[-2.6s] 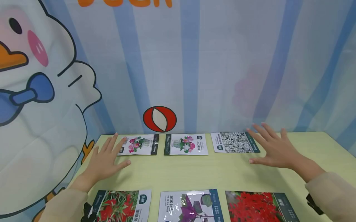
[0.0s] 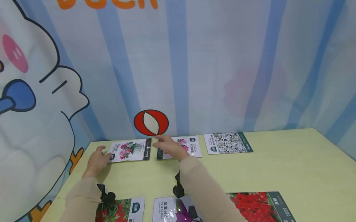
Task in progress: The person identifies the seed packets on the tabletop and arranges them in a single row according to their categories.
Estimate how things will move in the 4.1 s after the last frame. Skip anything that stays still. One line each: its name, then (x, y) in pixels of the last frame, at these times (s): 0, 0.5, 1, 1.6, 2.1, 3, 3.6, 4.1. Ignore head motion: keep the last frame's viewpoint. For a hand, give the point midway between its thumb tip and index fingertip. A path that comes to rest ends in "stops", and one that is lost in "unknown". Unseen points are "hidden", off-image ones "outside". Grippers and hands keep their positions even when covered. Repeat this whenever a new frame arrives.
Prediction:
pink lotus seed packet: (129, 150) (129, 150) (129, 150) (128, 151) (126, 150) (125, 143) (123, 146) (120, 151)
left hand: (112, 147) (112, 148) (112, 149) (113, 149) (110, 147) (110, 142) (118, 140) (116, 141)
right hand: (155, 138) (151, 139) (149, 142) (151, 144) (152, 146) (140, 144) (134, 151) (136, 152)

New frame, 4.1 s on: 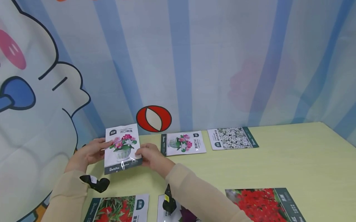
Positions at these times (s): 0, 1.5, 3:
pink lotus seed packet: (123, 148) (117, 171) (119, 171)
left hand: (119, 138) (112, 160) unknown
right hand: (139, 149) (137, 170) unknown

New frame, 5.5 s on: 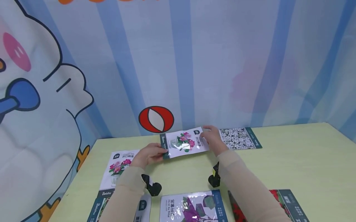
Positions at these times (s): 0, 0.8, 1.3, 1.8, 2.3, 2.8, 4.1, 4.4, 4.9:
pink lotus seed packet: (184, 142) (185, 142) (187, 161) (183, 161) (175, 152) (165, 159) (153, 168) stops
left hand: (167, 146) (169, 142) (175, 150) (176, 150) (167, 145) (156, 149) (144, 160) (143, 159) (142, 154)
right hand: (200, 130) (198, 129) (194, 138) (190, 138) (185, 141) (177, 148) (169, 155) stops

